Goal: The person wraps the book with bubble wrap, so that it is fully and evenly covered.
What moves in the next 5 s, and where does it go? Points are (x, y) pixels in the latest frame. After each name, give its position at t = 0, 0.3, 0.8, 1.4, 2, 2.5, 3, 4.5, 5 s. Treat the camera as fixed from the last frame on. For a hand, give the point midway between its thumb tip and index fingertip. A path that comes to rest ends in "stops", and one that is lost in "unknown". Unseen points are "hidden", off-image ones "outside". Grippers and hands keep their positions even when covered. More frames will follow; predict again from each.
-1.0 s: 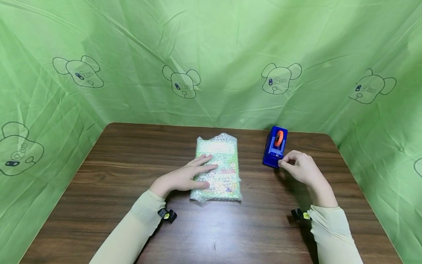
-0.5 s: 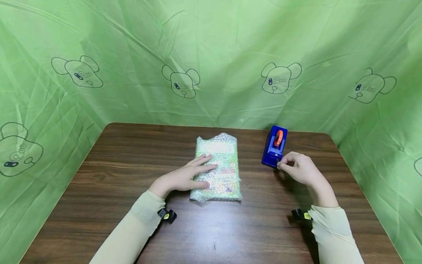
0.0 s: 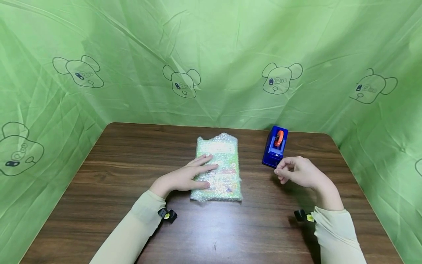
small piece of clear tape: (275, 168) (275, 166) (268, 160) (260, 155) (258, 156) (253, 160) (246, 162) (235, 156) (227, 154)
right hand: (277, 174) (277, 171) (269, 169) (261, 162) (260, 161) (255, 164) (247, 168) (236, 158) (225, 157)

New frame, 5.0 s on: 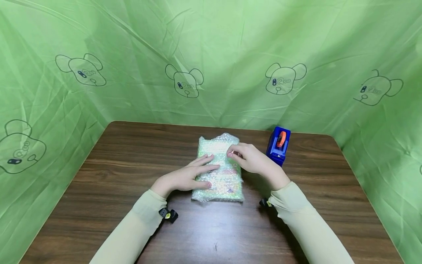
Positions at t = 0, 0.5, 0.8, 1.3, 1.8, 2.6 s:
right hand: (227, 157) (225, 158) (225, 159) (226, 161) (229, 162) (236, 158)

